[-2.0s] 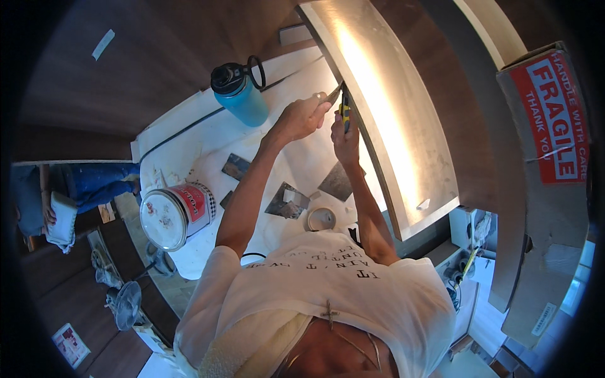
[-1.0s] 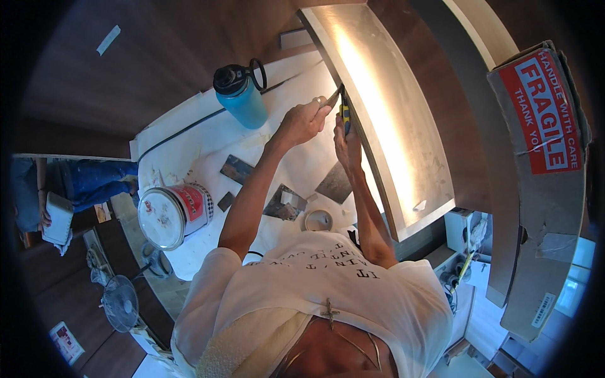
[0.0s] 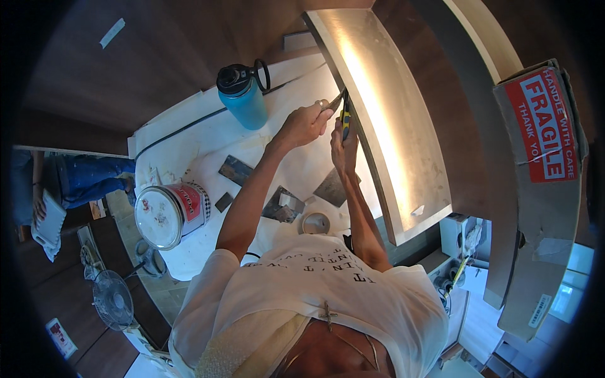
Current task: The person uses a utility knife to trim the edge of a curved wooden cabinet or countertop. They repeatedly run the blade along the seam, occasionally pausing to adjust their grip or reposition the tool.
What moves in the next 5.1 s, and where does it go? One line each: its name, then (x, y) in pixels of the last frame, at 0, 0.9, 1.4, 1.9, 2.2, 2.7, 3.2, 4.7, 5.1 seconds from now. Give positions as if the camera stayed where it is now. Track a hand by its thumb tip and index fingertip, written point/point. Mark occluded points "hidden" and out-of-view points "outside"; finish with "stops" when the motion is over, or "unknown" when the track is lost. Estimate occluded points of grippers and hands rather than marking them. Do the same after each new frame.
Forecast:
yellow and black utility knife: (346, 115) (342, 119) (344, 126) (343, 124) (345, 123) (337, 147) (342, 121) (343, 119) (339, 145)
left hand: (329, 112)/(322, 119) (326, 111)/(319, 117) (325, 110)/(319, 117) (323, 112)/(318, 117) (321, 110)/(314, 115) stops
right hand: (337, 123)/(337, 123) (334, 121)/(331, 123) (335, 130)/(336, 132) (337, 127)/(337, 129) (338, 127)/(337, 130) (332, 148)/(334, 147) (335, 125)/(336, 125) (337, 121)/(338, 123) (337, 148)/(339, 146)

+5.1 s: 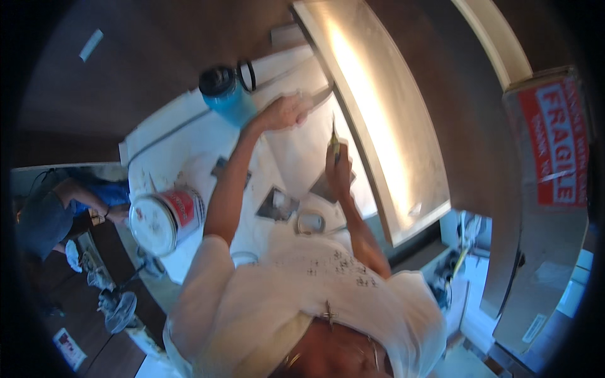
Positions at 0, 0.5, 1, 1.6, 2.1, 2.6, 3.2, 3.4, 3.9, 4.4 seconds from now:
yellow and black utility knife: (335, 142) (338, 114) (337, 117) (337, 113) (338, 116) (340, 126) (336, 108) (333, 125) (337, 115) (338, 110)
right hand: (332, 145)/(334, 143) (330, 115)/(330, 119) (331, 125)/(331, 123) (332, 115)/(330, 118) (331, 117)/(332, 117) (334, 130)/(334, 128) (329, 112)/(330, 113) (329, 129)/(331, 127) (331, 119)/(332, 119) (331, 115)/(331, 117)

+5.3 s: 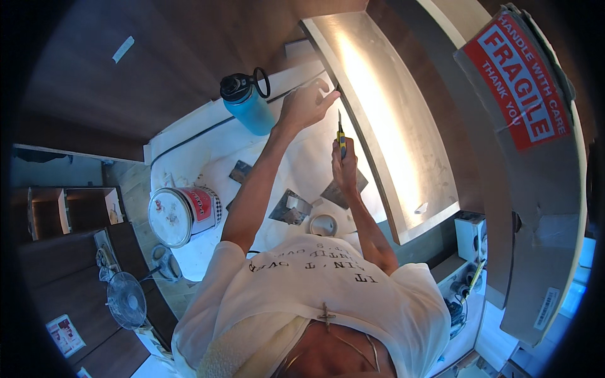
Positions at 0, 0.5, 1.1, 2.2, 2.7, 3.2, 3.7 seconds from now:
yellow and black utility knife: (341, 139) (343, 130) (341, 113) (342, 112) (341, 110) (345, 120) (344, 118)
right hand: (335, 144)/(337, 145) (336, 136)/(340, 130) (336, 122)/(339, 119) (337, 119)/(338, 116) (336, 121)/(339, 119) (338, 125)/(343, 124) (340, 124)/(344, 123)

